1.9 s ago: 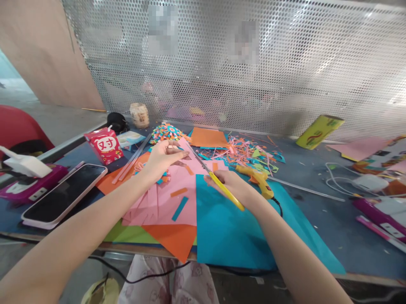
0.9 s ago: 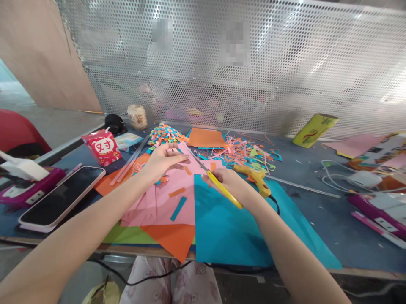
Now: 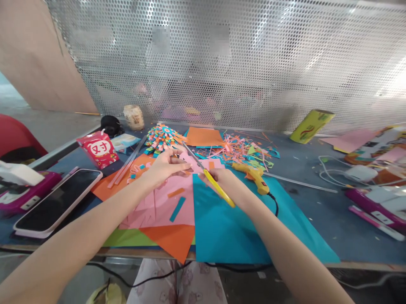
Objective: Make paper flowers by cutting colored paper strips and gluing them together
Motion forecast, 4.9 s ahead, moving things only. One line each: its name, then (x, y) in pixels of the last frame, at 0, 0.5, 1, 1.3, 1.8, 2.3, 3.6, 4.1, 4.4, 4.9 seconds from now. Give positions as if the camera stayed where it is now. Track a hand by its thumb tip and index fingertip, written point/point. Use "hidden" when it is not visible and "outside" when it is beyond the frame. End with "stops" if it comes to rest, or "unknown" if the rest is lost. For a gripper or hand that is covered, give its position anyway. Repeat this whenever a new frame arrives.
pink paper ribbon strip: (185, 158) (176, 145) stops
left hand: (191, 165)/(183, 154) (181, 151)/(171, 144) (181, 152)/(173, 146) stops

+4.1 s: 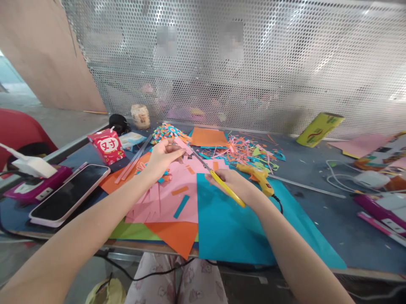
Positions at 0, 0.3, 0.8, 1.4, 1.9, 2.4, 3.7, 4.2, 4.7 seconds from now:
pink paper ribbon strip: (181, 144) (182, 144) (182, 144) (183, 146) (184, 147) (185, 149) (187, 154) (191, 170) hidden
left hand: (187, 150)/(179, 145) (188, 150)/(179, 146) (188, 150)/(179, 146) (188, 152)/(178, 148) (189, 153)/(180, 148) (188, 155)/(183, 145) (194, 161)/(188, 152) (190, 182)/(193, 174) (194, 166)/(193, 156)

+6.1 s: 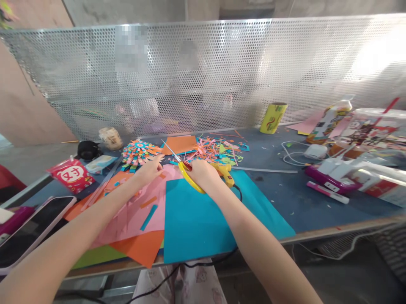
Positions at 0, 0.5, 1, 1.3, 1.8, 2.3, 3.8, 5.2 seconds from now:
scissors with yellow and red handles: (183, 167) (193, 156) (221, 146) (192, 161) (176, 182) (174, 184) stops
yellow hot glue gun: (222, 171) (222, 171) (222, 171) (222, 171) (222, 171) (221, 169) (172, 161) (195, 157)
pink paper ribbon strip: hidden hidden hidden hidden hidden (161, 183) (151, 173) (150, 177)
left hand: (162, 170)/(165, 156) (162, 157)/(161, 141) (200, 145)/(204, 141) (165, 148)/(170, 143) (166, 203)/(170, 186) (162, 200)/(165, 181) (144, 171)/(149, 173) (144, 172)/(153, 173)
right hand: (177, 167)/(189, 171) (184, 152)/(194, 165) (207, 142)/(213, 154) (190, 161)/(199, 166) (179, 175)/(185, 172) (210, 171)/(222, 171) (182, 166)/(185, 163) (197, 162)/(203, 156)

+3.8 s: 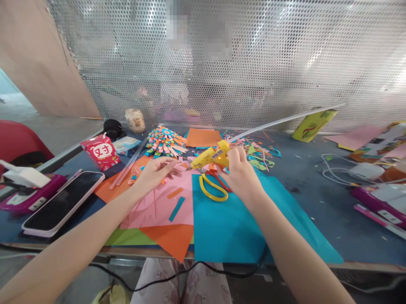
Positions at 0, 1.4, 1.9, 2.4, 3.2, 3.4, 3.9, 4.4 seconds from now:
yellow hot glue gun: (214, 156) (234, 156) (242, 167) (244, 173) stops
pink paper ribbon strip: (183, 165) (182, 169) (185, 171) (192, 178) (199, 173) (199, 173) (199, 173) (205, 172)
pink, orange and blue paper flower: (141, 175) (141, 175) (141, 175) (141, 175) (148, 179) (151, 184) (151, 189) (163, 172)
left hand: (178, 161)/(179, 164) (180, 163)/(183, 165) (182, 164)/(185, 166) (192, 179)/(193, 185) (153, 178)/(145, 175) (152, 179)/(146, 171) (152, 183)/(145, 175) (161, 164)/(156, 155)
right hand: (217, 163)/(223, 160) (230, 161)/(237, 155) (239, 166)/(244, 170) (189, 184)/(182, 173) (202, 171)/(199, 170) (203, 172)/(200, 169) (202, 172)/(199, 170) (208, 168)/(210, 170)

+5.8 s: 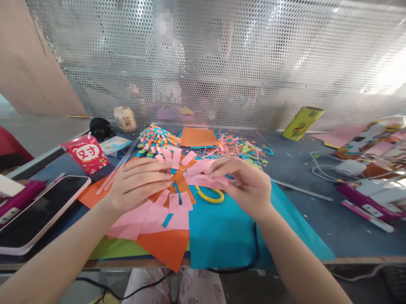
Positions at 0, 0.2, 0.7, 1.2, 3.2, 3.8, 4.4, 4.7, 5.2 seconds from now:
pink paper ribbon strip: (204, 180) (206, 181) (205, 185) (201, 179) (205, 169) (206, 201) (208, 200) (209, 195) (210, 185)
pink, orange and blue paper flower: (176, 177) (177, 177) (177, 178) (178, 181) (183, 175) (179, 182) (180, 182) (180, 183) (183, 183)
left hand: (162, 184)/(173, 188) (162, 184)/(176, 186) (164, 184)/(174, 186) (169, 182)/(173, 180) (173, 179)/(172, 176) (163, 187)/(172, 189) (167, 187)/(173, 188) stops
right hand: (216, 178)/(216, 180) (211, 185)/(209, 187) (210, 187)/(202, 193) (208, 181)/(209, 180) (201, 178)/(204, 170) (199, 196)/(196, 192) (201, 195)/(196, 192) (203, 193)/(195, 191) (203, 185)/(200, 182)

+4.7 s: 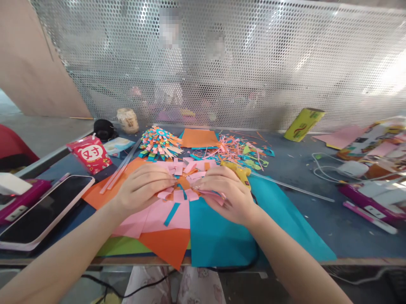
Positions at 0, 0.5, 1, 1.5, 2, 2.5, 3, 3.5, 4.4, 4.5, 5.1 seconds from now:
yellow hot glue gun: (240, 172) (240, 172) (240, 172) (240, 172) (240, 172) (240, 172) (240, 172) (238, 171) (223, 150) stops
pink paper ribbon strip: (209, 194) (210, 184) (207, 172) (207, 190) (209, 176) (208, 174) (207, 174) (190, 172) (192, 176) stops
pink, orange and blue paper flower: (181, 182) (182, 181) (180, 173) (181, 177) (182, 176) (181, 176) (180, 175) (169, 161) stops
left hand: (171, 188)/(175, 187) (171, 186)/(175, 185) (176, 181)/(176, 178) (169, 183)/(174, 182) (175, 180)/(175, 180) (176, 181)/(176, 181) (175, 181)/(176, 180) (155, 168)/(165, 169) (155, 168)/(163, 172) (155, 168)/(163, 171) (154, 167)/(162, 168)
right hand: (203, 192)/(196, 190) (204, 185)/(200, 181) (203, 178)/(206, 166) (199, 187)/(194, 183) (204, 179)/(207, 170) (208, 176)/(206, 166) (202, 180)/(203, 166) (230, 171)/(243, 179) (221, 162)/(228, 155) (221, 162)/(228, 154) (223, 160)/(228, 152)

